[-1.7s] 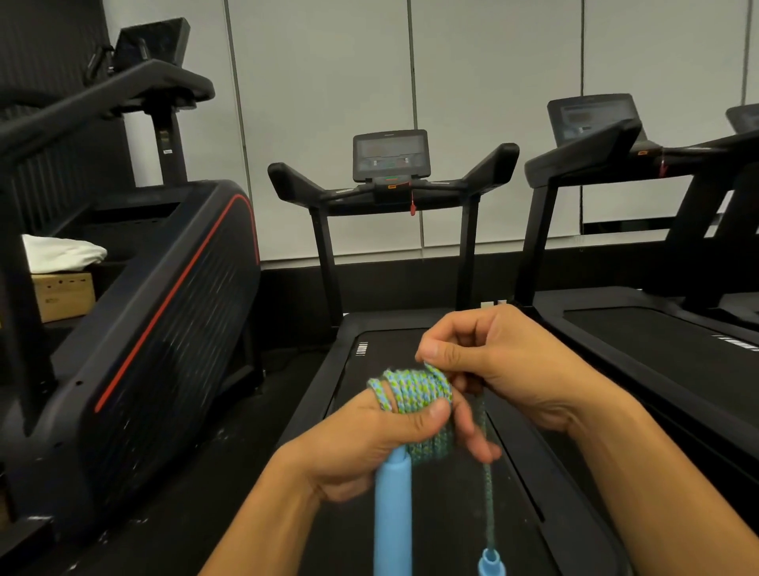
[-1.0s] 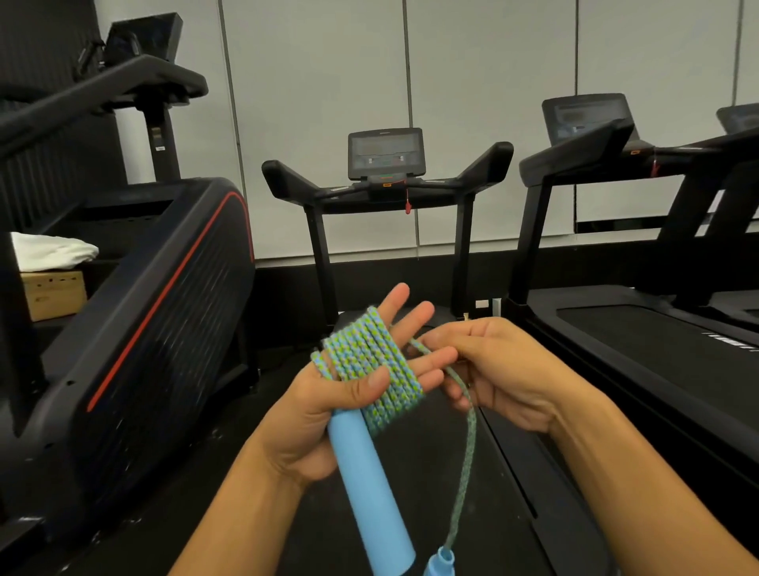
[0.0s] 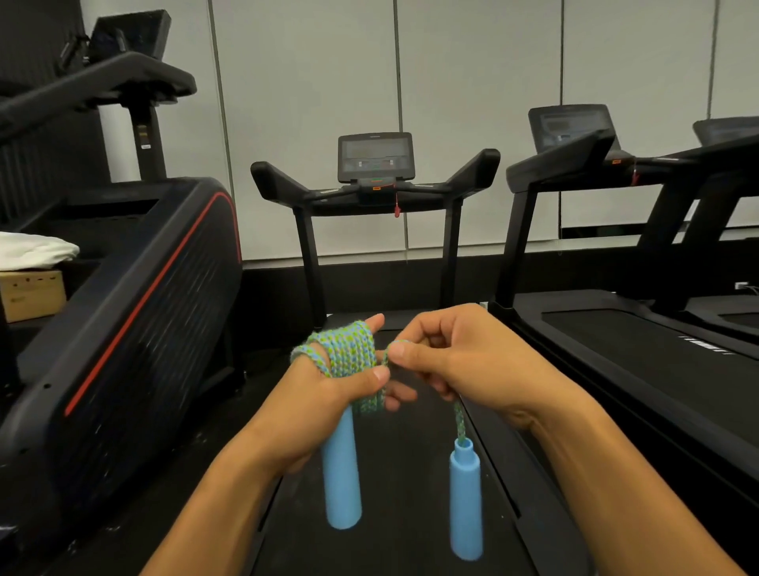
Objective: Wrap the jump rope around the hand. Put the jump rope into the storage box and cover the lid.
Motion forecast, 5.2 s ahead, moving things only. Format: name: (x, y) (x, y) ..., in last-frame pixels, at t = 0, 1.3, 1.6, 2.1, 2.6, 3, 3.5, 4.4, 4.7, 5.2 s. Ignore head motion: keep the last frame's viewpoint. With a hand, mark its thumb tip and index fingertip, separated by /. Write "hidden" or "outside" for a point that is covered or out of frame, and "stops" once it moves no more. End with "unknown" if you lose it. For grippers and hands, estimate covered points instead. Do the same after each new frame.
green jump rope with blue handles: (349, 374) (342, 372) (358, 372) (352, 387) (368, 374) (436, 374) (420, 392) (339, 472) (291, 541) outside
left hand: (395, 378)/(384, 311) (357, 345)/(363, 301) (351, 317)/(369, 291) (318, 312)/(391, 325) (331, 311)/(402, 343) (412, 329)/(441, 332) (385, 316)/(416, 341) (314, 385)/(346, 405) (273, 453)/(304, 475) outside
right hand: (387, 347)/(394, 363) (384, 375)/(381, 362) (352, 370)/(361, 335) (341, 411)/(348, 295) (349, 386)/(353, 325) (421, 337)/(423, 335) (398, 373)/(392, 366) (331, 390)/(324, 388) (298, 456)/(283, 457) outside

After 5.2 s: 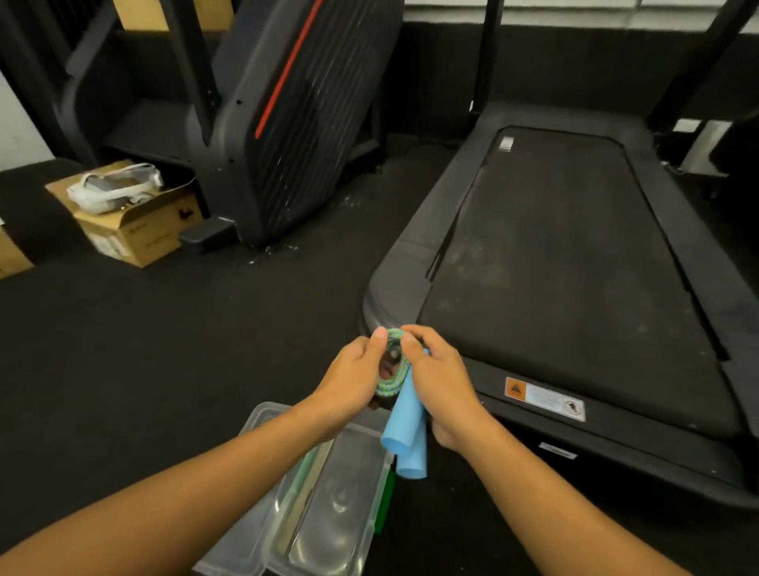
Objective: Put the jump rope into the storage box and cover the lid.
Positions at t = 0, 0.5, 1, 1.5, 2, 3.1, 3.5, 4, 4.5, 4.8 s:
green jump rope with blue handles: (404, 392) (345, 476) (340, 512) (338, 497) (341, 506) stops
clear plastic box lid: (251, 493) (251, 493) (251, 493) (251, 493) (258, 485) (334, 484) (340, 492) stops
left hand: (383, 328)/(391, 362) (330, 438)/(339, 430) (335, 487)/(329, 454) (275, 441)/(267, 419) (274, 476)/(222, 449) (360, 463)/(366, 448) (315, 450)/(313, 440) (339, 451)/(318, 421) (349, 462)/(327, 420) (348, 462)/(309, 430)
right hand: (402, 337)/(393, 330) (352, 437)/(348, 428) (343, 469)/(344, 462) (344, 480)/(362, 441) (310, 471)/(313, 424) (367, 436)/(364, 433) (381, 460)/(388, 452) (380, 458)/(387, 447) (385, 460)/(394, 447) (385, 461)/(393, 450)

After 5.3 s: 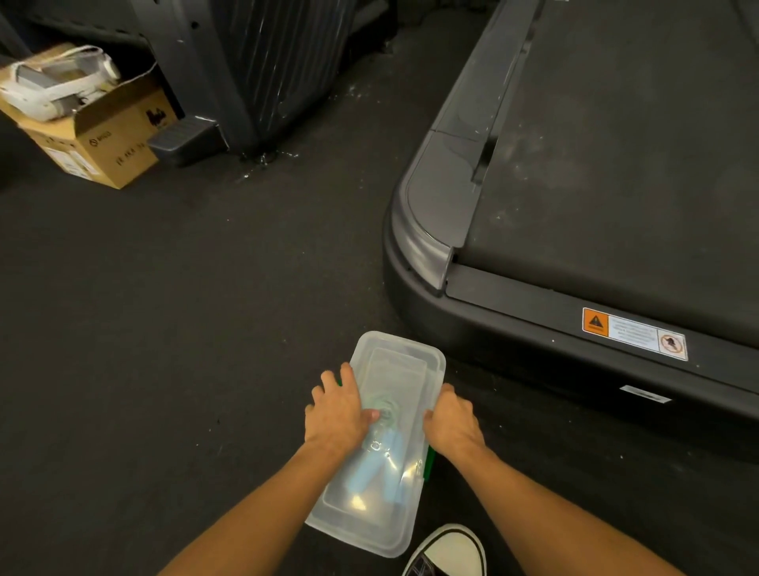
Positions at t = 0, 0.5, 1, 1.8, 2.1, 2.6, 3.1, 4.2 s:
left hand: (382, 410)/(348, 364) (381, 407)/(372, 360) (393, 429)/(373, 362) (395, 428)/(372, 363) (396, 425)/(350, 368) (392, 452)/(360, 379) (331, 470)/(351, 376) (386, 359)/(377, 286)
right hand: (418, 412)/(429, 395) (421, 412)/(431, 395) (407, 443)/(438, 415) (402, 450)/(436, 416) (385, 443)/(433, 405) (375, 464)/(431, 407) (404, 470)/(432, 371) (404, 411)/(428, 326)

